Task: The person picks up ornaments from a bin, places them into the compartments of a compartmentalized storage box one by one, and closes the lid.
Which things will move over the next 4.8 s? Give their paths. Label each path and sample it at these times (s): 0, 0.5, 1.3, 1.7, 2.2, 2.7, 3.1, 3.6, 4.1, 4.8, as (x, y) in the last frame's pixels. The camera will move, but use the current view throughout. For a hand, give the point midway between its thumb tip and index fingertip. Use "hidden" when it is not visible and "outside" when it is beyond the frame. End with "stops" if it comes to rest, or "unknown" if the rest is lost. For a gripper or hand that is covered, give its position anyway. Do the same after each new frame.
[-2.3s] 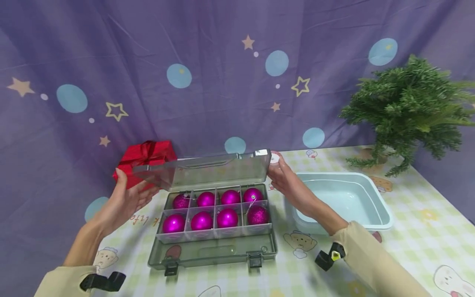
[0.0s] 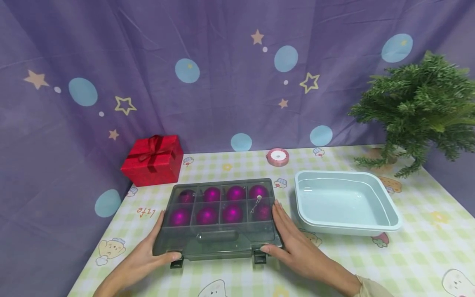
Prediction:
left hand: (165, 228) (165, 228) (166, 235) (166, 238) (166, 231) stops
right hand: (263, 225) (262, 227) (260, 234) (260, 238) (260, 229) stops

